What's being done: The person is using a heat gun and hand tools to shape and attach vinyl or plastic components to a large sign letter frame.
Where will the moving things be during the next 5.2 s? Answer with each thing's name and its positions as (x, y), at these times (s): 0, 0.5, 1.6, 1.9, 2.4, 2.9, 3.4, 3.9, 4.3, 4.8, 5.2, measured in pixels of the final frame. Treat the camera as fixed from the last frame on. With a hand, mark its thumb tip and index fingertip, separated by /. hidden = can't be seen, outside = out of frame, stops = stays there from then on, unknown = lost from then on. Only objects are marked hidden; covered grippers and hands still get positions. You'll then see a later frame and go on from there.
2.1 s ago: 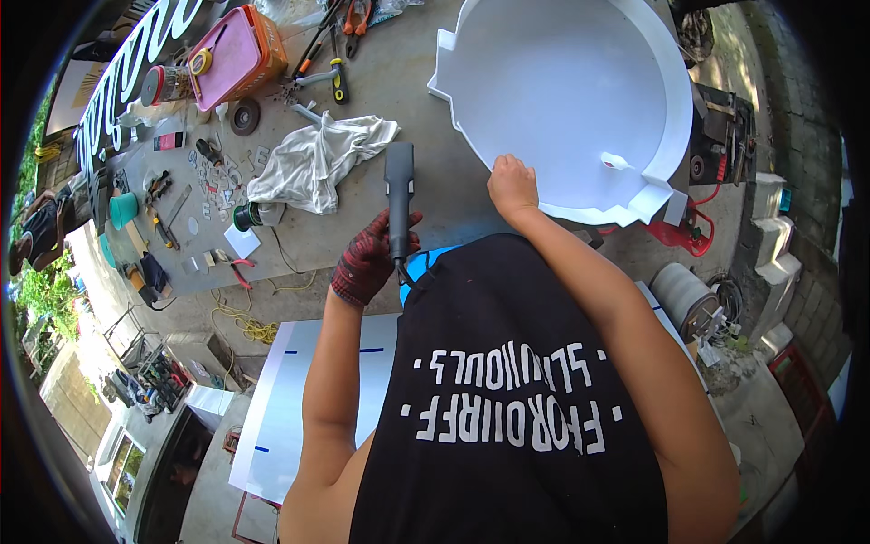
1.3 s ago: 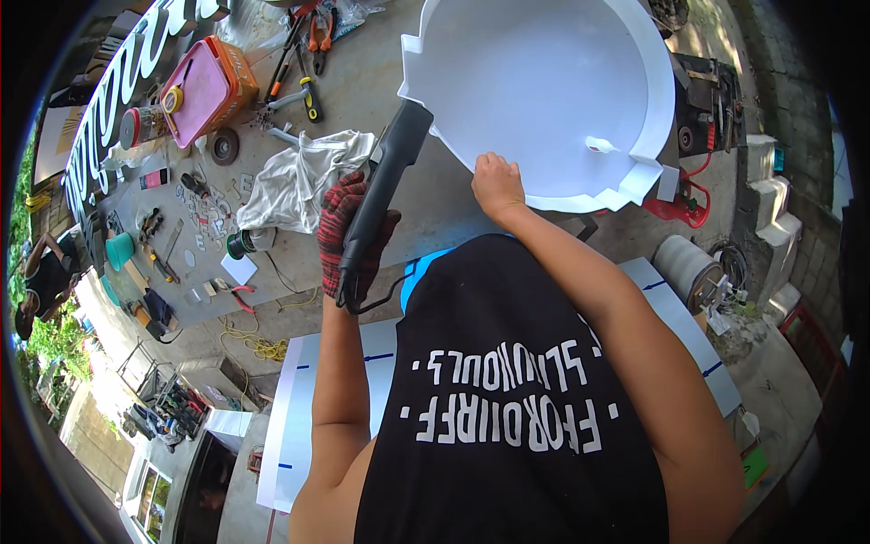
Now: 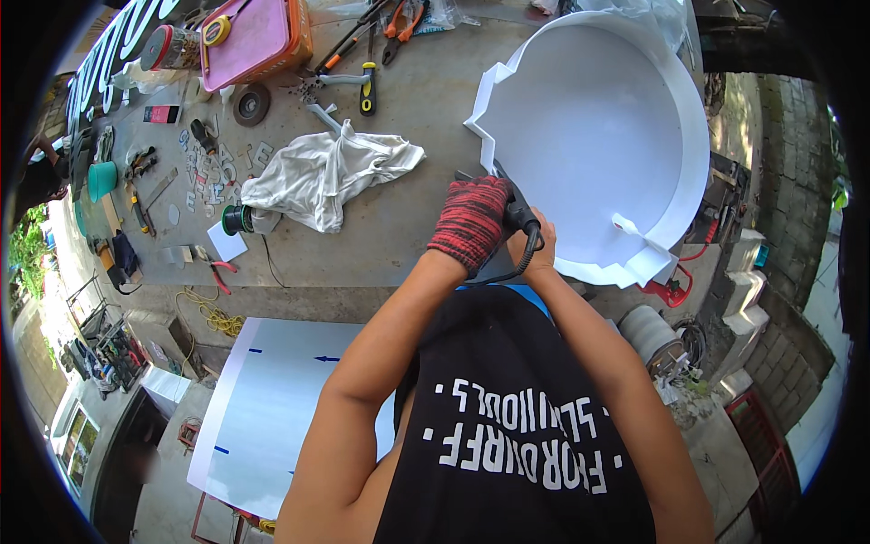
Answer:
black corded flat iron: (513, 204) (492, 195) (487, 171) (496, 171) (495, 165) (503, 167) stops
left hand: (506, 223)/(504, 197) (491, 205)/(514, 183) (484, 198)/(504, 170) (499, 179)/(512, 173) (481, 187)/(511, 168) (506, 176)/(511, 172) (507, 172)/(498, 171) stops

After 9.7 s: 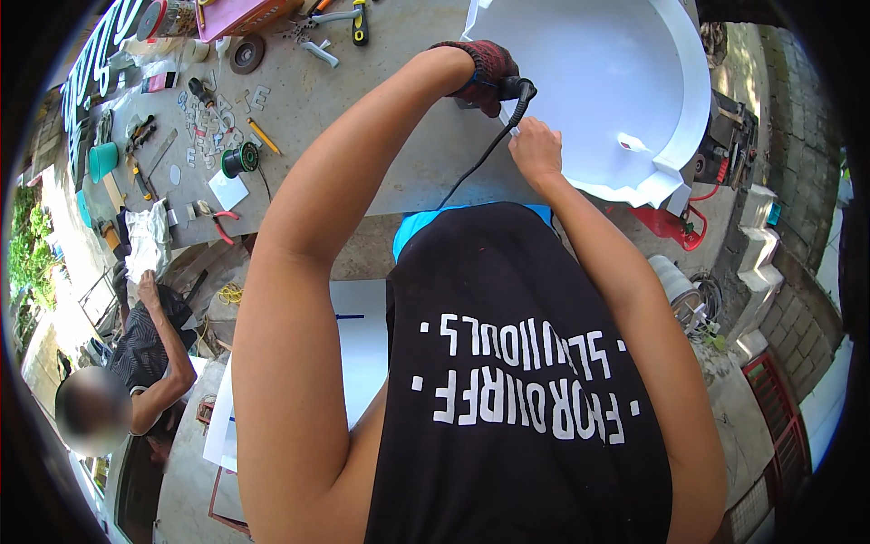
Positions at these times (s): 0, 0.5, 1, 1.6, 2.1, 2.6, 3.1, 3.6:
black corded flat iron: (513, 88) (512, 90) (504, 90) (501, 91) stops
left hand: (510, 94)/(499, 95) (501, 95)/(503, 98) (506, 93)/(504, 92) (503, 93)/(499, 92) (494, 101)/(501, 92) (496, 104)/(507, 88) (493, 103)/(507, 88) (491, 99)/(509, 91)

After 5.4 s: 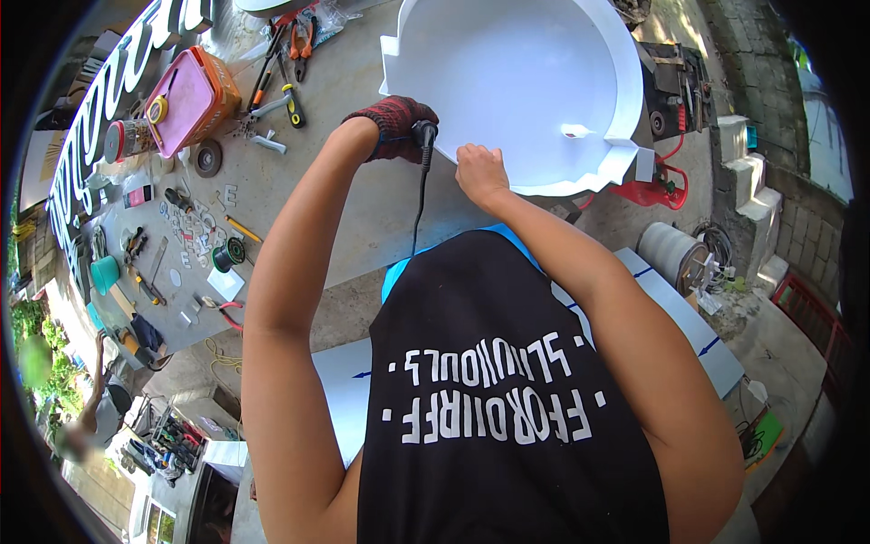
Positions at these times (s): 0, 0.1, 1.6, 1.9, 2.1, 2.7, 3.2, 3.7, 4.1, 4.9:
black corded flat iron: (423, 132) (422, 132) (436, 135) (441, 140) (435, 129) (425, 131) (433, 129) (438, 127) (437, 128) (421, 136)
left hand: (431, 121)/(436, 128) (431, 120)/(435, 128) (420, 164)/(440, 130) (423, 170)/(441, 136) (421, 160)/(438, 131) (416, 161)/(433, 130) (431, 135)/(428, 135) (424, 155)/(430, 138) (412, 160)/(432, 136) (425, 159)/(436, 126)
right hand: (465, 163)/(463, 162) (464, 162)/(463, 162) (466, 165)/(466, 163) (469, 168)/(469, 165) (466, 162)/(465, 159) (465, 164)/(463, 163) (460, 171)/(461, 161) (454, 169)/(455, 141) (442, 151)/(436, 127) (440, 151)/(427, 125)

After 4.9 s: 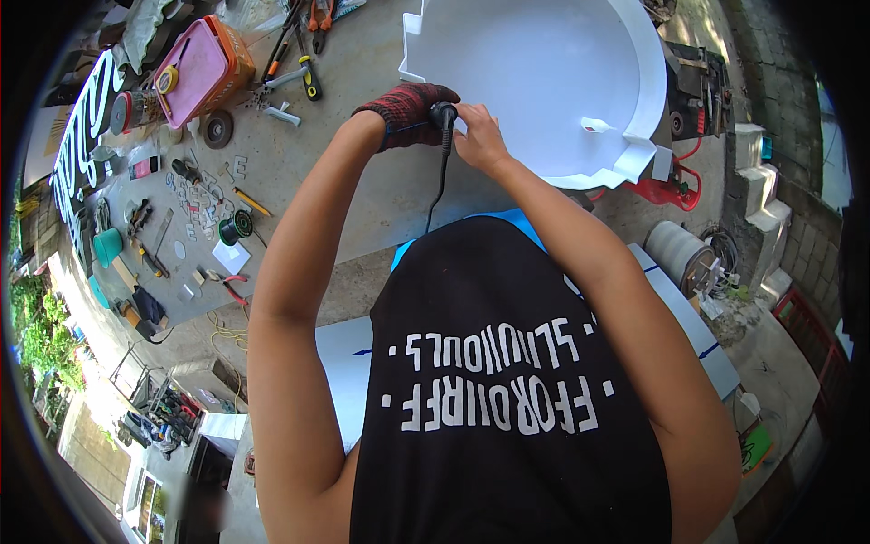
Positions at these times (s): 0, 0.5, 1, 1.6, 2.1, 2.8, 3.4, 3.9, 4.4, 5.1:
black corded flat iron: (442, 116) (438, 122) (455, 132) (464, 141) (461, 136) (426, 125) (438, 118) (440, 118) (442, 124) (448, 127)
left hand: (445, 139)/(458, 106) (387, 91)/(427, 71) (429, 115)/(446, 109) (439, 120)/(448, 116) (433, 116)/(448, 111) (417, 111)/(443, 106) (425, 104)/(449, 102) (426, 103)/(450, 101) (430, 110)/(451, 102) (432, 112)/(452, 106)
right hand: (458, 132)/(447, 105) (458, 132)/(445, 100) (462, 140)/(457, 108) (460, 140)/(467, 111) (458, 142)/(465, 101) (526, 187)/(548, 144) (534, 250)/(547, 229) (489, 163)/(488, 138) (481, 151)/(470, 139) (480, 147)/(472, 140)

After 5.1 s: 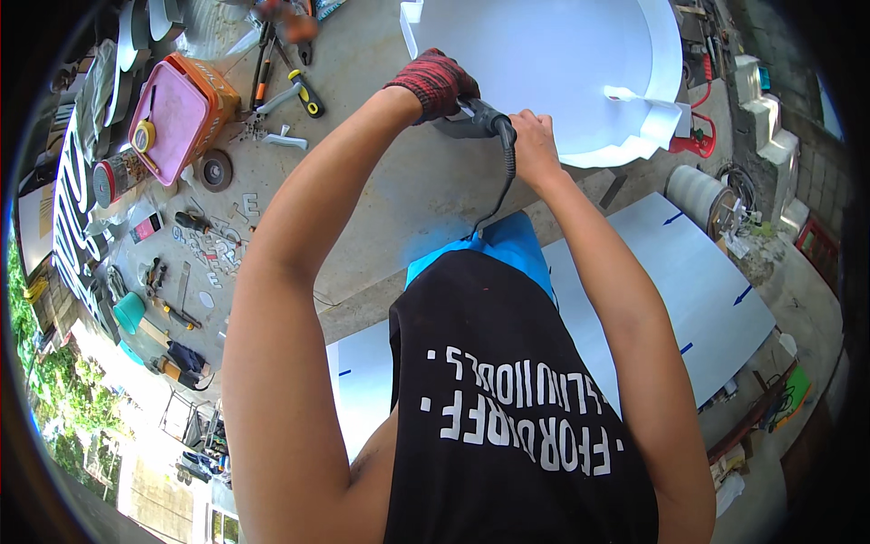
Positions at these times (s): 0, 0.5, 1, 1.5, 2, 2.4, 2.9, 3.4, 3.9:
black corded flat iron: (472, 120) (486, 128) (492, 127) (490, 127) (494, 126) (491, 126) (487, 124) stops
right hand: (509, 135)/(499, 129) (511, 139)/(502, 128) (511, 144)/(504, 124) (511, 144)/(504, 123) (510, 138)/(495, 107) (508, 139)/(494, 108) (505, 138)/(497, 117) (504, 137)/(487, 104) (505, 136)/(488, 105)

